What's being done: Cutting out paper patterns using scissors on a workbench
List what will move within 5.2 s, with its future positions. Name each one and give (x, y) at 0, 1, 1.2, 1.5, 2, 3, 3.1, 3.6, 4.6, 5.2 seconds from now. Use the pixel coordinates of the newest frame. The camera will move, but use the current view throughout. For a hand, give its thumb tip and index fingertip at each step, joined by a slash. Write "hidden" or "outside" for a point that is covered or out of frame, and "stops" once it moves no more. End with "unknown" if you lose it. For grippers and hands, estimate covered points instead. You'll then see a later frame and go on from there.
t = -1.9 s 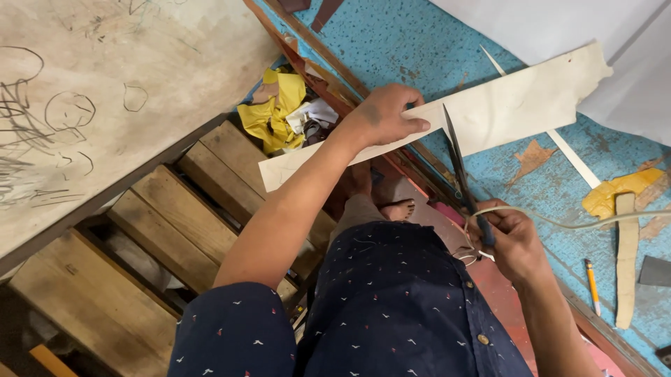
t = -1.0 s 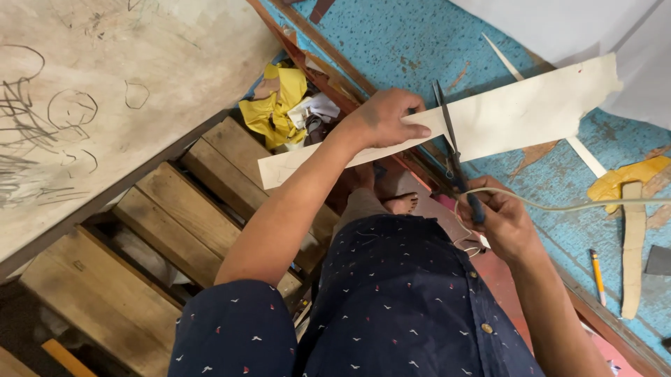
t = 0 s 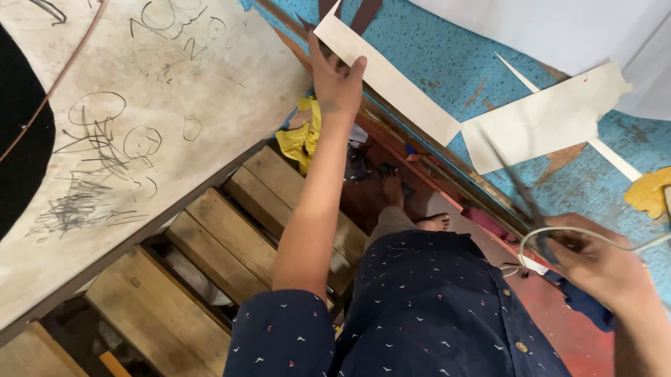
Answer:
large black scissors: (522, 192) (494, 198) (483, 195) (478, 196) (550, 187) (658, 155) (662, 155) (656, 156) (649, 140) (641, 140)
long cream paper pattern strip: (386, 82) (387, 80) (388, 86) (388, 73) outside hidden hidden outside outside outside
left hand: (360, 58)/(313, 31) (388, 91)/(382, 84) (403, 105)/(392, 103) (414, 123)/(411, 126) (453, 49)/(455, 3) outside outside outside outside outside
right hand: (549, 241)/(543, 238) (515, 241)/(507, 230) (508, 236)/(494, 231) (494, 241)/(495, 232) (574, 241)/(569, 231) (597, 244)/(607, 227) (599, 245)/(610, 229) (596, 245)/(604, 222) (586, 223)/(590, 209) (580, 225)/(585, 211)

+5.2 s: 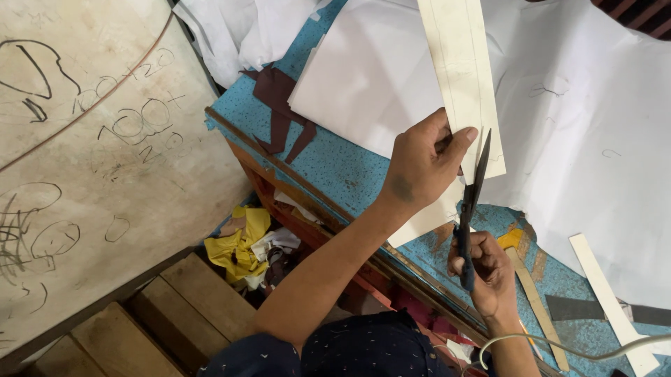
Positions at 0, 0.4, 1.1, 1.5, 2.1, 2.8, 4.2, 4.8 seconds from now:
large black scissors: (470, 205) (467, 204) (467, 205) (468, 206) (465, 213) (460, 222) (458, 230) (460, 228)
long cream paper pattern strip: (463, 71) (454, 75) (447, 79) (448, 89) (439, 101) (435, 118) (438, 149) (442, 156)
left hand: (472, 132)/(459, 150) (462, 131)/(443, 149) (458, 134)/(445, 149) (457, 147)/(436, 162) (446, 143)/(424, 161) (441, 155)/(419, 171) (431, 165)/(427, 180) (435, 173)/(429, 189)
right hand: (456, 259)/(458, 253) (456, 258)/(459, 253) (455, 258)/(459, 254) (462, 255)/(463, 250) (459, 259)/(459, 254) (457, 267)/(458, 265) stops

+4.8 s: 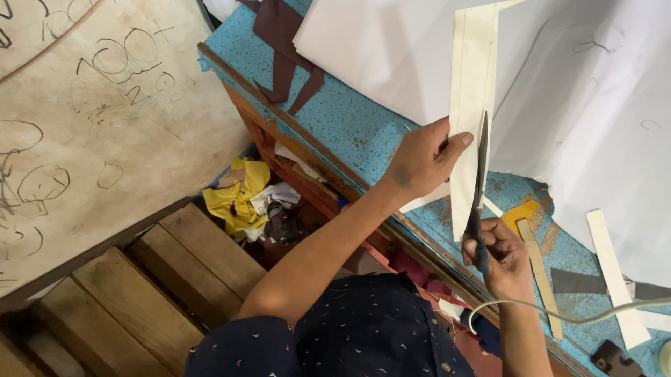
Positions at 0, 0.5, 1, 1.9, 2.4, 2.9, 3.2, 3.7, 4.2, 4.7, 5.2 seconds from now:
large black scissors: (478, 199) (472, 201) (470, 197) (467, 197) (465, 195) (464, 196) (467, 188) (466, 187) (465, 184) (463, 177) (464, 177)
long cream paper pattern strip: (471, 117) (461, 134) (460, 147) (453, 161) (450, 171) (450, 177) (451, 190) (448, 193) (445, 200) (442, 211) (441, 222)
left hand: (461, 137)/(451, 154) (461, 114)/(445, 137) (461, 125)/(445, 148) (455, 122)/(440, 143) (451, 119)/(436, 145) (451, 128)/(437, 152) (453, 140)/(440, 161) (451, 119)/(439, 144) (450, 129)/(439, 152) (447, 136)/(441, 159) (447, 145)/(446, 165)
right hand: (465, 242)/(466, 235) (459, 248)/(462, 241) (458, 241)/(461, 236) (455, 244)/(460, 238) (455, 244)/(457, 236) (452, 244)/(456, 238) (456, 233)/(459, 228) (452, 236)/(455, 230) (454, 228)/(456, 224) (453, 221)/(455, 218) (454, 223)/(452, 216)

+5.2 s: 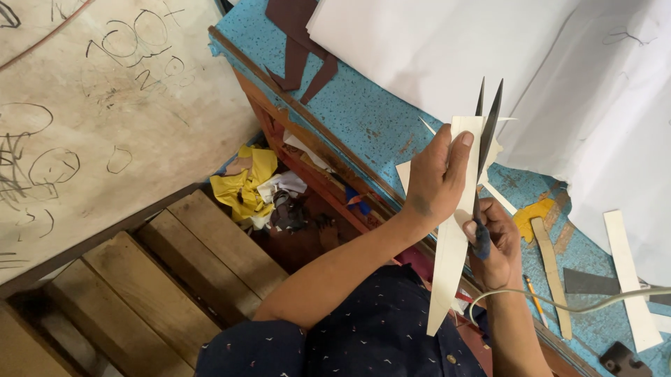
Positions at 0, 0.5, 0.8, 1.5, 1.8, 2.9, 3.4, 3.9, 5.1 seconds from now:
large black scissors: (479, 174) (476, 177) (474, 175) (512, 99) (605, 92) (527, 143) (471, 176) (457, 189) (458, 184)
long cream paper pattern strip: (454, 220) (449, 224) (447, 227) (400, 219) (451, 152) (423, 111) (438, 27) (458, 27) (474, 47)
left hand: (465, 140)/(462, 160) (462, 140)/(459, 162) (457, 144)/(454, 164) (470, 194)/(448, 178) (384, 166)/(386, 162) (424, 103)/(424, 111) (450, 97)/(439, 96) (461, 98)/(458, 103) (452, 103)/(442, 110)
right hand: (467, 221)/(465, 214) (461, 222)/(461, 218) (459, 224)/(462, 221) (481, 155)/(502, 150) (532, 137)/(559, 140) (471, 176)/(484, 180) (457, 220)/(459, 215) (454, 237)/(444, 225) (442, 230)/(447, 217)

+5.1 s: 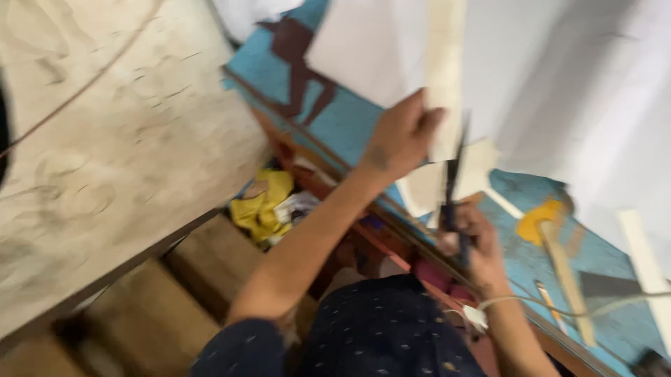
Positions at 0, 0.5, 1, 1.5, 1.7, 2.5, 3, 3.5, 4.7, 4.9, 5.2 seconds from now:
large black scissors: (452, 188) (462, 220) (493, 205) (492, 203) (490, 204) (488, 202) (488, 202) (485, 204) stops
long cream paper pattern strip: (446, 63) (438, 40) (507, 86) (505, 86) (504, 86) (507, 82) (508, 80) (502, 87) (495, 93) (497, 94) (494, 100)
left hand: (432, 114)/(424, 121) (436, 136)/(433, 137) (493, 141)/(486, 152) (493, 141)/(487, 152) (491, 140)/(485, 150) (493, 140)/(482, 155) (485, 127)/(474, 144) (480, 129)/(469, 146) (485, 131)/(475, 152) (487, 135)/(475, 155) (486, 141)/(473, 161)
right hand: (440, 234)/(445, 222) (453, 251)/(453, 238) (483, 251)/(475, 241) (479, 248)/(474, 240) (476, 249)/(473, 240) (472, 251)/(474, 244) stops

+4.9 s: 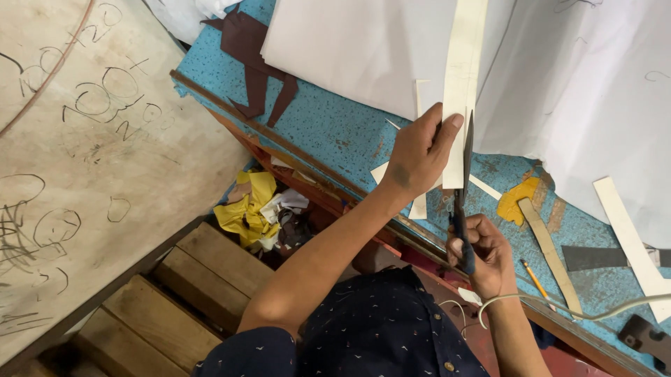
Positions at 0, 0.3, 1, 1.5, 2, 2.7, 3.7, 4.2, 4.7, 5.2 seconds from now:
large black scissors: (462, 193) (460, 195) (459, 199) (459, 200) (460, 198) (459, 196) (461, 192) (458, 190) (457, 182) (458, 172)
long cream paper pattern strip: (461, 75) (460, 82) (457, 87) (455, 99) (453, 100) (451, 112) (453, 119) (447, 130) (444, 137) (445, 145)
left hand: (455, 120)/(447, 142) (455, 127)/(445, 149) (453, 113)/(443, 135) (450, 126)/(441, 148) (451, 112)/(443, 136) (450, 128)/(440, 152) (452, 124)/(441, 151) (447, 112)/(436, 140) (442, 114)/(433, 142) (444, 120)/(432, 144)
right hand: (452, 240)/(452, 231) (450, 240)/(451, 233) (447, 245)/(450, 238) (448, 244)/(449, 237) (448, 246)/(451, 239) (444, 244)/(447, 239) (446, 245)/(450, 240) (446, 249)/(449, 244) (446, 253)/(447, 246) (446, 254)/(444, 248)

